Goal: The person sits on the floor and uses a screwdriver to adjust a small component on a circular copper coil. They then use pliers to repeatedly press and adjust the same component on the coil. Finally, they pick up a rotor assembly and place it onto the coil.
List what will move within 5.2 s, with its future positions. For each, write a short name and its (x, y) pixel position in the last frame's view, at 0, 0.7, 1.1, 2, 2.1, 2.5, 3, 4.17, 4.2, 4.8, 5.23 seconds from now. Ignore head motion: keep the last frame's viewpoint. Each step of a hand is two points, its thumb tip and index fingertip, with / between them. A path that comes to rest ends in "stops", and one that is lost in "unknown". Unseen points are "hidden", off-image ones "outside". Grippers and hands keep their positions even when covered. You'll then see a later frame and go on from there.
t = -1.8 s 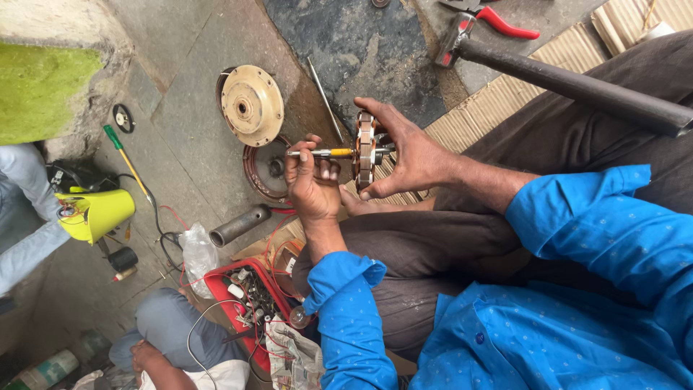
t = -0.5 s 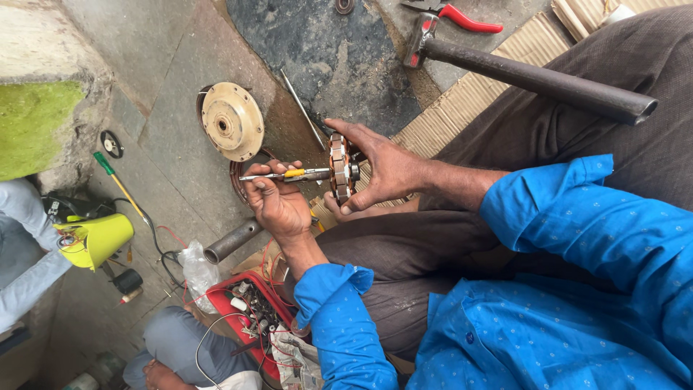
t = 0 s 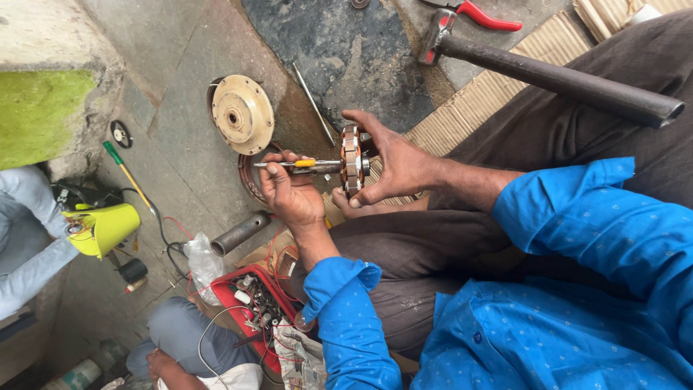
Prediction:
copper-wound stator coil with shaft: (352, 163) (373, 132) (373, 131) (378, 116) (379, 115) (381, 112) (377, 127) (377, 127) (377, 127) (368, 119) outside
small yellow-handled screwdriver: (302, 164) (289, 177) (299, 163) (300, 155) (299, 156) (298, 154) (326, 150) (294, 161) stops
thin steel rod: (313, 103) (313, 103) (313, 103) (313, 103) (313, 103) (313, 103) (313, 103) (299, 112) (300, 110) (288, 124) (292, 135)
left hand: (263, 169)/(269, 161) (248, 192)/(258, 184) (248, 183)/(260, 174) (239, 182)/(250, 173) (239, 182)/(250, 172) (237, 184)/(247, 174) (268, 171)/(282, 166) (262, 173)/(266, 164) (262, 173)/(266, 164) (257, 180)/(259, 171) (261, 187)/(260, 180)
right hand: (358, 201)/(349, 112) (378, 166)/(367, 87) (382, 165)/(371, 85) (391, 125)/(399, 107) (392, 123)/(399, 104) (397, 112)/(403, 104) (380, 103)/(382, 102) (386, 179)/(362, 134) (389, 169)/(362, 115) (393, 151)/(358, 76) (329, 25)/outside

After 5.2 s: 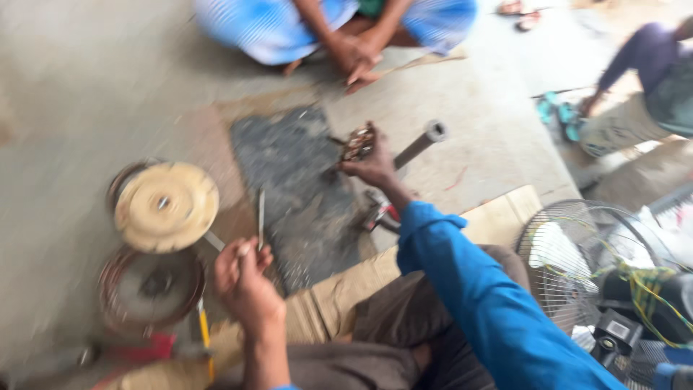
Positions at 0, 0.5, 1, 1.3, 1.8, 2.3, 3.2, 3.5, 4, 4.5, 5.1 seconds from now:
copper-wound stator coil with shaft: (358, 145) (368, 125) (366, 147) (365, 159) stops
small yellow-handled screwdriver: (214, 241) (214, 241) (214, 241) (214, 241) (214, 241) (214, 241) (214, 241) (214, 241) (221, 251) (258, 259) (291, 248)
round reddish-brown motor cover: (153, 286) (153, 286) (153, 286) (153, 286) (161, 274) (336, 278) (333, 280) (327, 278) (325, 283) (310, 292) (304, 278)
left hand: (251, 243)/(245, 238) (269, 233)/(268, 230) (210, 228)/(207, 227) (126, 283)/(87, 299) (165, 291)/(154, 284) (318, 280)/(325, 263) (304, 276)/(306, 264) (235, 241)/(235, 248) (230, 252)/(219, 263) (265, 250)/(258, 247) (308, 248)/(304, 243)
right hand: (342, 167)/(370, 124) (359, 144)/(389, 97) unknown

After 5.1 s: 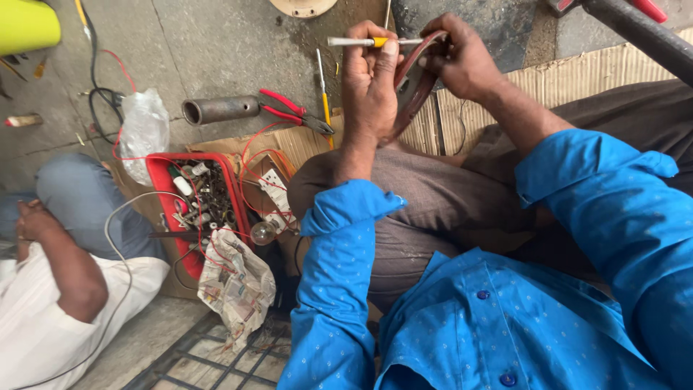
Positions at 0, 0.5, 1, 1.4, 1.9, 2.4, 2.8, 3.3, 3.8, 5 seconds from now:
small yellow-handled screwdriver: (378, 42) (396, 62) (408, 102) (428, 80) (416, 101) (428, 118) (433, 97) (419, 92) (391, 84) (409, 112)
round reddish-brown motor cover: (415, 85) (427, 123) (442, 154) (464, 145) (438, 156) (448, 162) (445, 152) (444, 144) (435, 142) (428, 144)
red-handled combination pliers: (648, 9) (648, 9) (648, 9) (648, 9) (648, 9) (648, 9) (648, 9) (648, 9) (648, 9) outside
left hand: (402, 43)/(399, 33) (399, 81)/(395, 69) (424, 101)/(420, 95) (441, 96)/(436, 91) (429, 103)/(429, 100) (433, 101)/(429, 97) (447, 111)/(440, 106) (420, 87)/(416, 80) (400, 76)/(397, 73) (433, 121)/(423, 120)
right hand: (426, 61)/(425, 41) (438, 87)/(427, 71) (457, 114)/(455, 69) (480, 124)/(476, 112) (459, 124)/(455, 121) (462, 135)/(457, 133) (464, 124)/(457, 122) (476, 107)/(461, 108) (450, 145)/(443, 135) (618, 102)/(608, 86)

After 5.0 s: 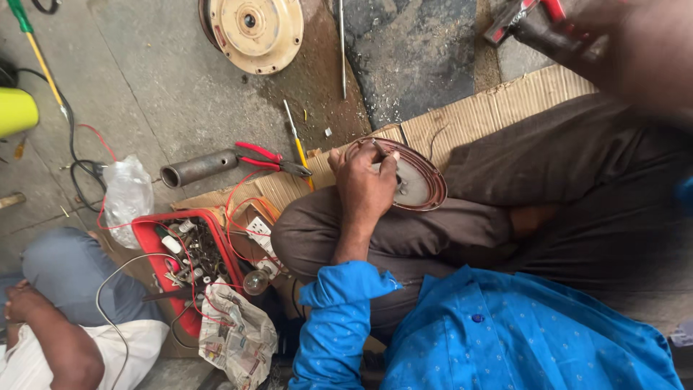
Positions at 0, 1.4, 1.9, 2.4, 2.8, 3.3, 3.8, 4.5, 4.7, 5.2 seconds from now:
small yellow-handled screwdriver: (379, 152) hidden hidden (385, 160) (415, 175) (419, 166) (422, 174) (434, 175) (431, 181) hidden
round reddish-brown motor cover: (403, 177) (410, 177) (410, 169) (409, 175) (445, 183) (440, 178) (438, 176) stops
red-handled combination pliers: (552, 9) (415, 151) (410, 142) (419, 142) (442, 156) (443, 152) (443, 147) (474, 158) (446, 168) (447, 181)
left hand: (402, 157)/(394, 157) (401, 152)/(395, 149) (406, 161)/(401, 156) (401, 152)/(395, 156) (422, 166)/(415, 162) (431, 169)/(431, 157) (430, 173)/(431, 162) (435, 175)/(435, 164) (437, 181)/(435, 173) (429, 187)/(431, 192)
right hand: (562, 125)/(551, 111) (446, 183)/(395, 121) (435, 187)/(386, 119) (434, 157)/(432, 138) (462, 159)/(446, 149) (462, 157)/(442, 144) (458, 151)/(438, 136) (495, 170)/(447, 110) (488, 185)/(426, 132) (479, 207)/(429, 157)

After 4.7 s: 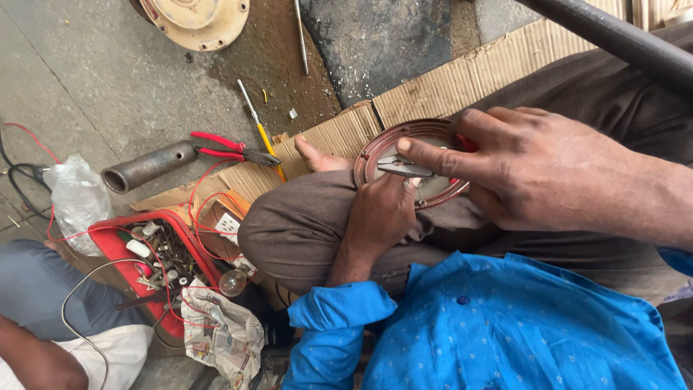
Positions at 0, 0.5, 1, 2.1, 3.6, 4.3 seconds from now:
red-handled combination pliers: (428, 167) (432, 192) (426, 216) (462, 193) (437, 110) (446, 127)
left hand: (418, 182)/(415, 173) (410, 185)/(412, 189) (422, 206)/(426, 184) (410, 188)/(412, 179) (407, 184)/(408, 172) (422, 185)/(422, 171)
right hand: (476, 195)/(402, 141) (467, 223)/(406, 174) (467, 247)/(408, 206) (493, 213)/(456, 170) (451, 137)/(446, 110) (458, 143)/(462, 125)

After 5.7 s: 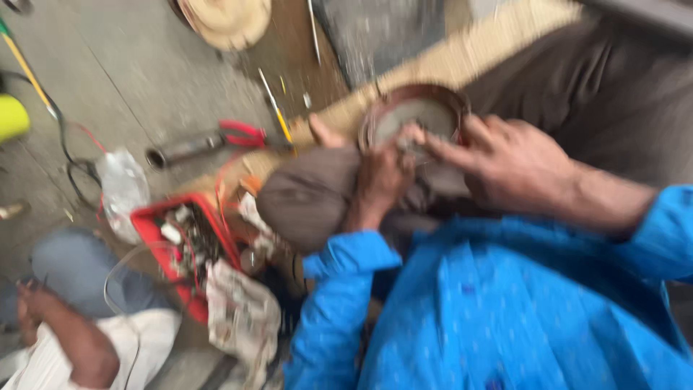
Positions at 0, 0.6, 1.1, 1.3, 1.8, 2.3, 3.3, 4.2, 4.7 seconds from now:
small yellow-handled screwdriver: hidden (401, 144) (400, 147) (405, 148) (409, 147) (406, 145) (400, 142) (409, 149) (418, 142)
red-handled combination pliers: (439, 149) (415, 86) (422, 91) (425, 90) (418, 94) (419, 145) (423, 89) (428, 82) (435, 124)
left hand: (413, 146)/(416, 127) (404, 142)/(405, 129) (407, 143)/(406, 131) (408, 145)/(407, 134) (411, 144)/(415, 129) (417, 154)/(418, 158) (408, 146)/(408, 132) (416, 143)/(418, 131) (413, 151)/(418, 140)
right hand: (459, 185)/(420, 136) (426, 103)/(427, 80) (440, 112)/(442, 84) (440, 112)/(442, 82) (448, 110)/(426, 74) (446, 158)/(417, 122) (442, 114)/(444, 96) (447, 99)/(447, 76) (462, 136)/(442, 100)

